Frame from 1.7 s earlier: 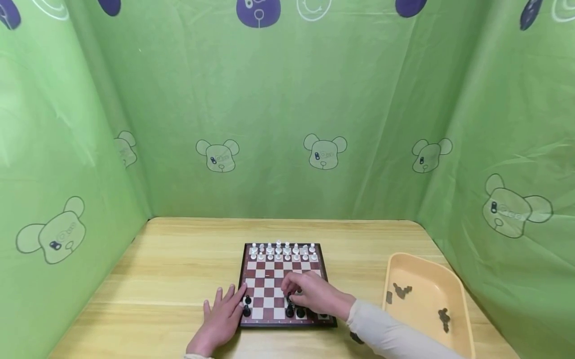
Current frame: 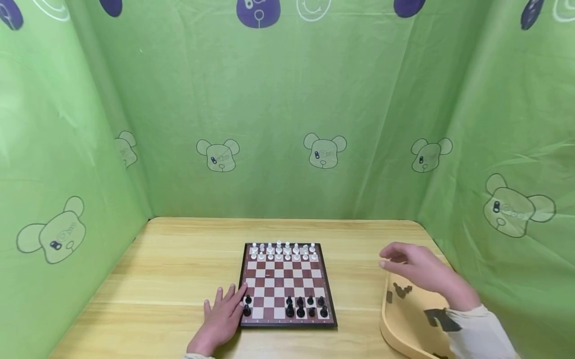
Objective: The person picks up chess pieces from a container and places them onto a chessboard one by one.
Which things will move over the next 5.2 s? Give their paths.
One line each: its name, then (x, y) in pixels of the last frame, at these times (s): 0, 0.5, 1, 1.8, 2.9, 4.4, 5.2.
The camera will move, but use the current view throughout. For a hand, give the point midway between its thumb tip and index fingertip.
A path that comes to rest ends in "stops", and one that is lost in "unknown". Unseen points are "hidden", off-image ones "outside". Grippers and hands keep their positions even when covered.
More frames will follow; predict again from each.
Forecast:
black queen: (399, 290) (399, 290) (397, 290) (395, 289) (424, 277) (378, 258) (365, 249)
right hand: (391, 259) (408, 268) (402, 282) (404, 289) (421, 272) (382, 254) (377, 248)

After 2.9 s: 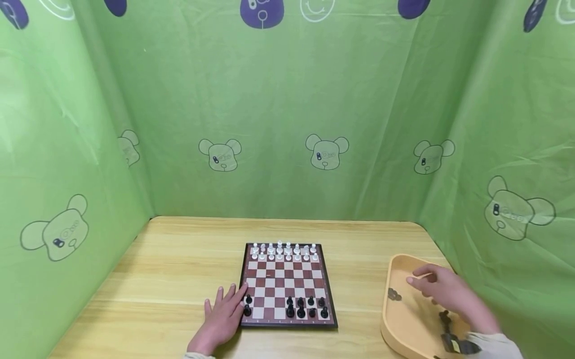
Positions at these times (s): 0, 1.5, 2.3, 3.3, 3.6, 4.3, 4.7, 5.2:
black queen: (425, 278) (379, 259) (368, 249) (298, 251) (286, 256) (280, 271) (277, 288) (278, 297)
right hand: (421, 274) (383, 255) (378, 249) (314, 251) (301, 255) (293, 269) (289, 285) (288, 293)

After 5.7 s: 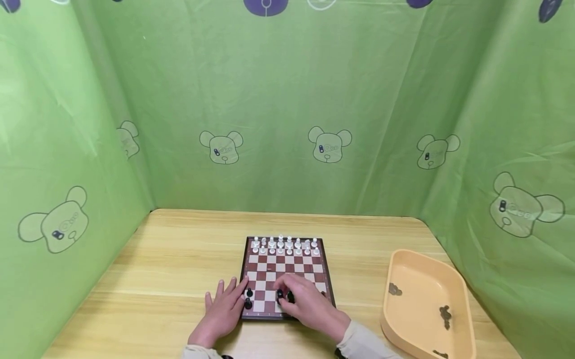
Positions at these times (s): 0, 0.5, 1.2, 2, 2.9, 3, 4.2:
right hand: (291, 293) (291, 296) (290, 299) (338, 273) (405, 269) (406, 270) (404, 283)

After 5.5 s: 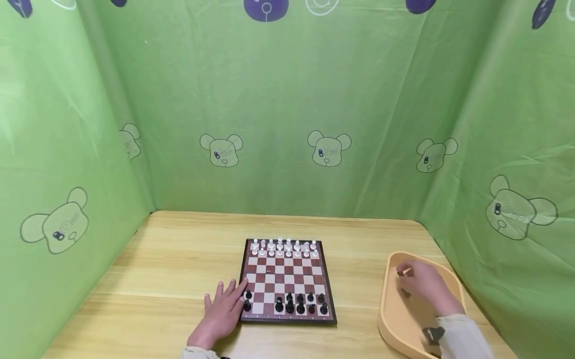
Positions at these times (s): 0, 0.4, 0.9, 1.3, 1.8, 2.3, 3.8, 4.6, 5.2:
black knight: (403, 272) (411, 267) (401, 261) (383, 250) (382, 234) (340, 230) (257, 283) (257, 298) (258, 303)
right hand: (410, 272) (417, 260) (409, 259) (392, 246) (395, 233) (354, 230) (269, 279) (268, 296) (269, 300)

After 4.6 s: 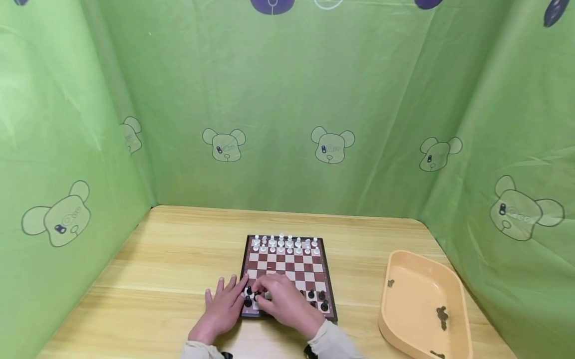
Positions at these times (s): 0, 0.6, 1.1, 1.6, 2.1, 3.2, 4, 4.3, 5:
right hand: (269, 292) (270, 297) (270, 298) (299, 285) (377, 259) (413, 273) (405, 286) (406, 287) (407, 280)

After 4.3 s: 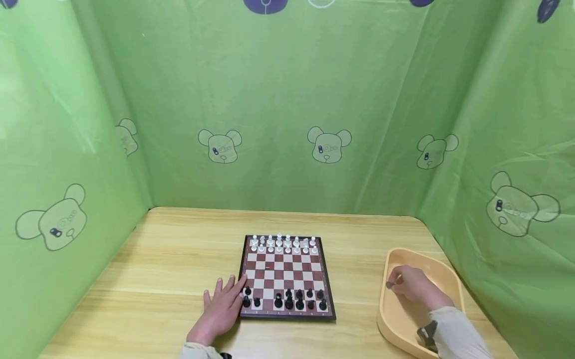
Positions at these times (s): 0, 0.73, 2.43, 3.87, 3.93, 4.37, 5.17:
black pawn: (390, 284) (392, 278) (335, 243) (279, 267) (279, 269) (279, 275) (279, 288)
right hand: (404, 285) (405, 278) (348, 243) (294, 266) (293, 267) (292, 273) (292, 282)

